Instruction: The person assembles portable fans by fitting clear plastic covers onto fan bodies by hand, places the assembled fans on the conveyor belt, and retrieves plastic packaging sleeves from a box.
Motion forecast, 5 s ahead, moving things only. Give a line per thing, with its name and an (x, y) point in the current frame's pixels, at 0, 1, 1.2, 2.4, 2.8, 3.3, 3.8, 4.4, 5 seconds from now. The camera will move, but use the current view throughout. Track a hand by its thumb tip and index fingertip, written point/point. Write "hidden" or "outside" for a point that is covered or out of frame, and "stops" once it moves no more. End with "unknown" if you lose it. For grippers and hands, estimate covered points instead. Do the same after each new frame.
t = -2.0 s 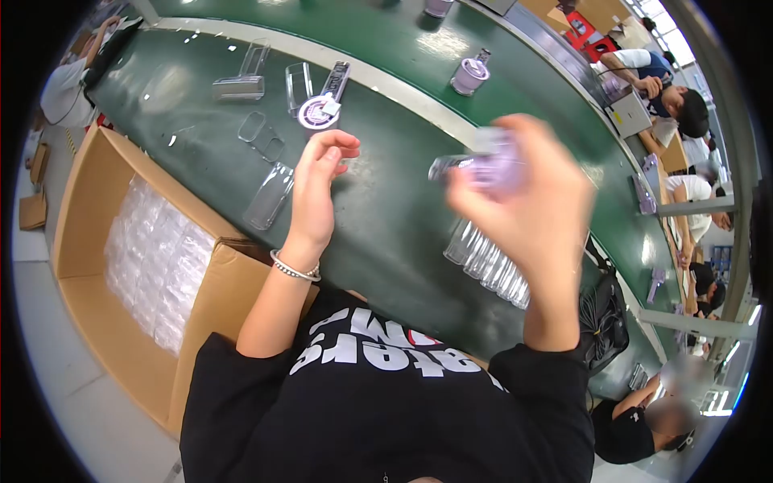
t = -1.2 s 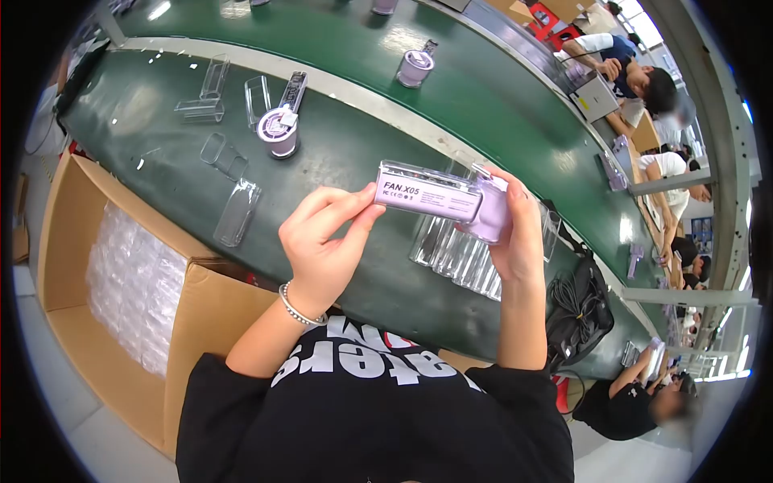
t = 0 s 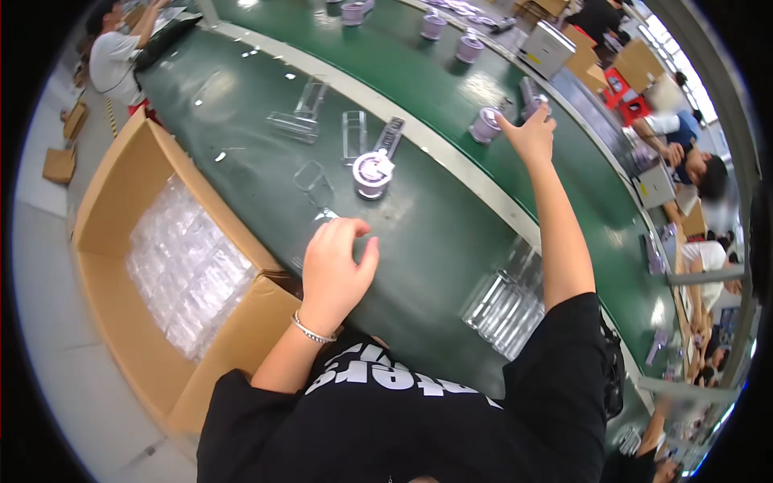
purple portable fan: (533, 103) (483, 55) stops
purple portable fan: (487, 124) (597, 290) (580, 323) (497, 305) (498, 300) (500, 297) (487, 298) (541, 139) (536, 107)
clear plastic cover: (321, 222) (463, 326) (453, 342) (473, 317) (477, 310) (478, 304) (470, 301) (537, 123) (533, 88)
clear plastic cover: (314, 185) (314, 185) (314, 185) (314, 185) (314, 185) (314, 185) (314, 185) (314, 185) (341, 206)
left hand: (370, 244)/(361, 230) (454, 326)/(460, 286) (459, 313)/(477, 317) (491, 332)/(477, 305) (486, 326)/(476, 302) (485, 324)/(464, 299) (483, 314)/(459, 306) (313, 194)/(278, 157) (334, 218)/(321, 192)
right hand: (496, 120)/(547, 105) (626, 334)/(625, 241) (616, 362)/(611, 269) (500, 282)/(504, 271) (512, 262)/(504, 262) (515, 263)/(507, 258) (505, 271)/(491, 247) (525, 160)/(557, 144) (376, 182)/(409, 126)

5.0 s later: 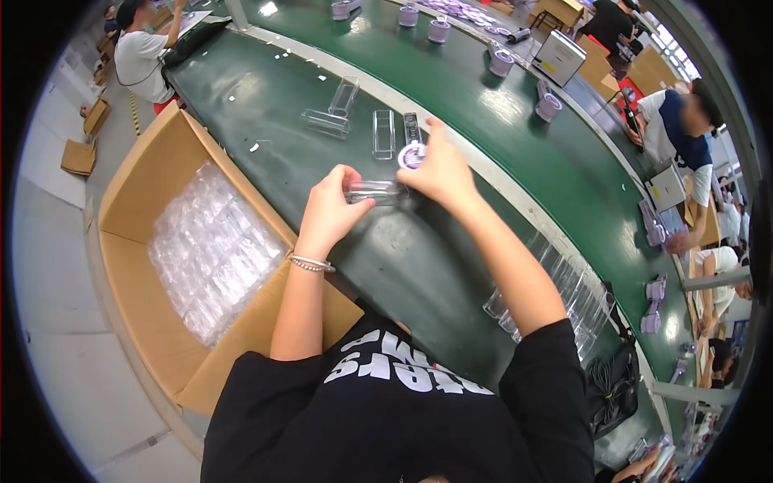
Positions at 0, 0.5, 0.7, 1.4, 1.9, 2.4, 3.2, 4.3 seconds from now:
purple portable fan: (413, 150) (554, 242) (575, 256) (521, 270) (510, 268) (509, 259) (550, 170) (522, 95)
clear plastic cover: (373, 192) (442, 219) (459, 242) (494, 274) (486, 270) (491, 269) (553, 151) hidden
clear plastic cover: (384, 134) (384, 134) (384, 134) (384, 134) (384, 134) (384, 134) hidden (443, 245)
clear plastic cover: (326, 123) (326, 123) (326, 123) (326, 123) (326, 123) (326, 123) (326, 123) (413, 173)
left hand: (366, 203)/(354, 179) (415, 200)/(424, 202) (430, 214)/(434, 233) (506, 297)/(499, 268) (499, 289)/(497, 267) (505, 285)/(498, 274) (400, 119)/(369, 94) (459, 205)/(462, 171)
right hand: (406, 172)/(436, 122) (608, 273)/(588, 199) (626, 297)/(610, 216) (569, 239)/(535, 232) (541, 235)/(522, 238) (528, 219)/(509, 229) (542, 170)/(564, 174) unknown

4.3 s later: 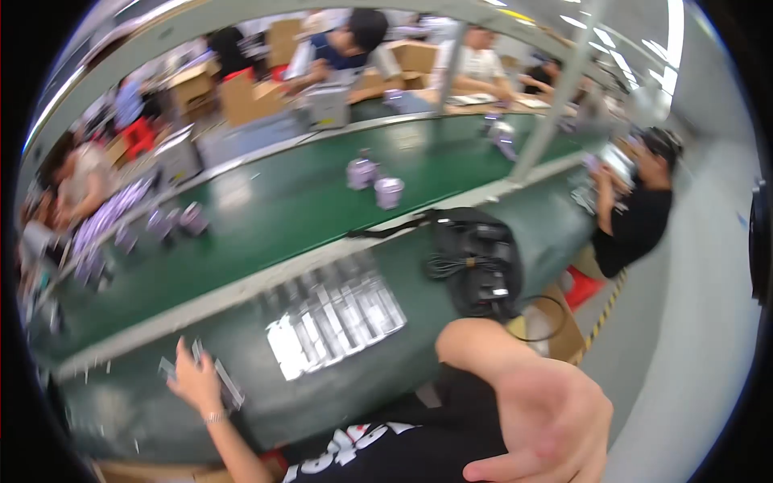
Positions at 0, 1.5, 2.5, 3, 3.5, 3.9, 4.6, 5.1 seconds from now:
purple portable fan: (388, 190) (388, 190) (373, 170) (365, 239) (359, 344) (380, 379) (340, 314) (334, 325)
clear plastic cover: (227, 384) hidden (230, 368) stops
clear plastic cover: (173, 372) (193, 339) (177, 346) (218, 376) (248, 437) (261, 441) (286, 409) (267, 414)
left hand: (203, 357)/(181, 340) (204, 324)/(183, 323) (184, 348)/(162, 336) (217, 385)/(194, 365) (238, 453)/(220, 409) (246, 456)/(236, 414) (283, 422)/(274, 393) (275, 433)/(241, 420)
right hand: outside (302, 257)/(286, 259) (370, 179)/(395, 149) (386, 297)/(415, 203) (408, 406)/(395, 317) (427, 423)/(403, 371) (342, 374)/(309, 288) (325, 353)/(307, 297)

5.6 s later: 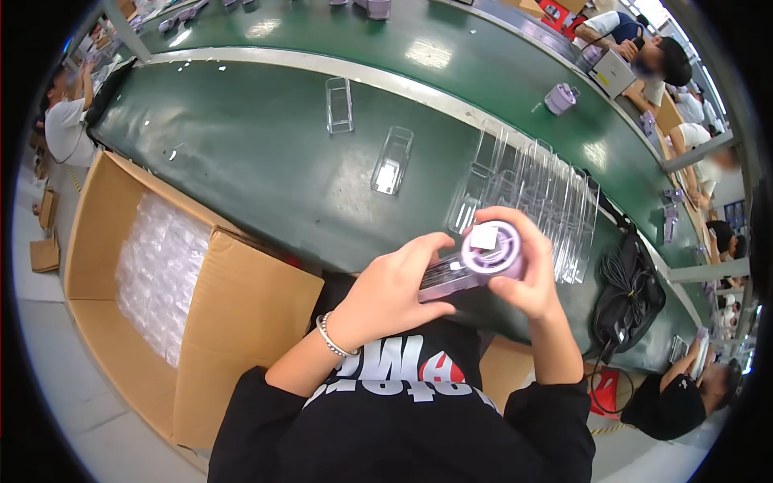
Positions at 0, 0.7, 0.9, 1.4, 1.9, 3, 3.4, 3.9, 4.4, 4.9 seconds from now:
purple portable fan: (473, 260) (416, 288) (404, 294) (382, 279) (381, 267) (441, 248) (435, 279) (411, 214) (419, 44) outside
purple portable fan: (560, 98) (560, 98) (560, 98) (560, 98) (560, 98) (560, 98) (560, 98) (560, 98) (560, 98) (506, 69)
clear plastic cover: (440, 272) (373, 320) (376, 310) (354, 294) (358, 273) (407, 256) (396, 262) (365, 158) (424, 37) outside
clear plastic cover: (339, 105) (339, 105) (339, 105) (339, 105) (339, 105) (339, 105) (339, 105) (339, 105) (337, 93) (379, 77)
left hand: (452, 303)/(450, 248) (458, 298)/(429, 274) (456, 283)/(427, 266) (448, 283)/(422, 259) (438, 283)/(418, 244) (442, 252)/(413, 239) (433, 255)/(409, 224) (336, 159)/(332, 141) (351, 89)/(312, 86) (387, 81)/(364, 67)
right hand: (492, 280)/(482, 214) (468, 214)/(457, 212) (459, 209)/(455, 207) (456, 199)/(443, 199) (449, 206)/(452, 194) (438, 169)/(440, 164) (442, 173)/(431, 164) (437, 239)/(456, 174) (411, 84)/(449, 83) (480, 54)/(514, 33)

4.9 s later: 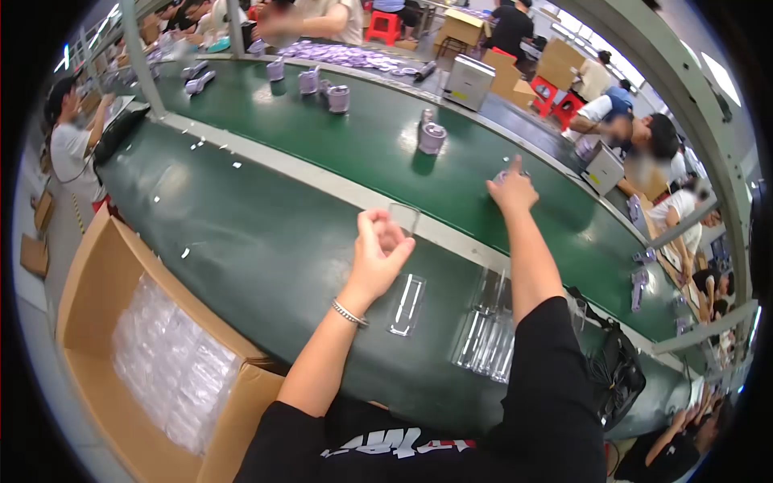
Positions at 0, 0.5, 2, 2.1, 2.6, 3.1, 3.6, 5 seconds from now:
purple portable fan: (505, 180) (492, 185) (439, 265) (438, 257) (431, 249) (447, 288) (392, 124) (392, 124)
clear plastic cover: (400, 225) (405, 241) (420, 269) (417, 260) (411, 260) (421, 283) (449, 144) hidden
left hand: (410, 237)/(387, 215) (392, 232)/(414, 231) (438, 282)/(434, 272) (432, 269)/(428, 264) (430, 270)/(422, 269) (426, 264)/(433, 269) (411, 265)/(402, 250) (220, 378)/(219, 351)
right hand: (487, 182)/(520, 156) (520, 204)/(512, 151) (443, 225)/(441, 223) (434, 224)/(443, 222) (426, 221)/(433, 221) (460, 255)/(457, 258) (426, 195)/(453, 161) (364, 424)/(357, 423)

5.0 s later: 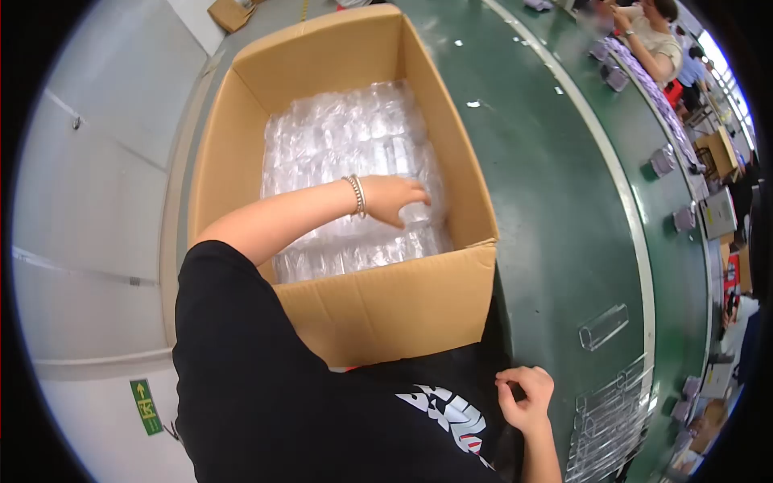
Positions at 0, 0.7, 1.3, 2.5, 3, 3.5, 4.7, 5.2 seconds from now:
bundle of plastic sleeves: hidden hidden hidden (509, 142) (561, 185) (557, 159) stops
bundle of plastic sleeves: hidden hidden hidden hidden hidden hidden (357, 195) (332, 156)
left hand: (401, 227)/(427, 206) (318, 225)/(276, 195) (308, 220)/(275, 196) (512, 171)/(533, 64) (570, 206)/(592, 157) (345, 198)/(308, 184) (373, 207)/(342, 187) (362, 163)/(329, 100)

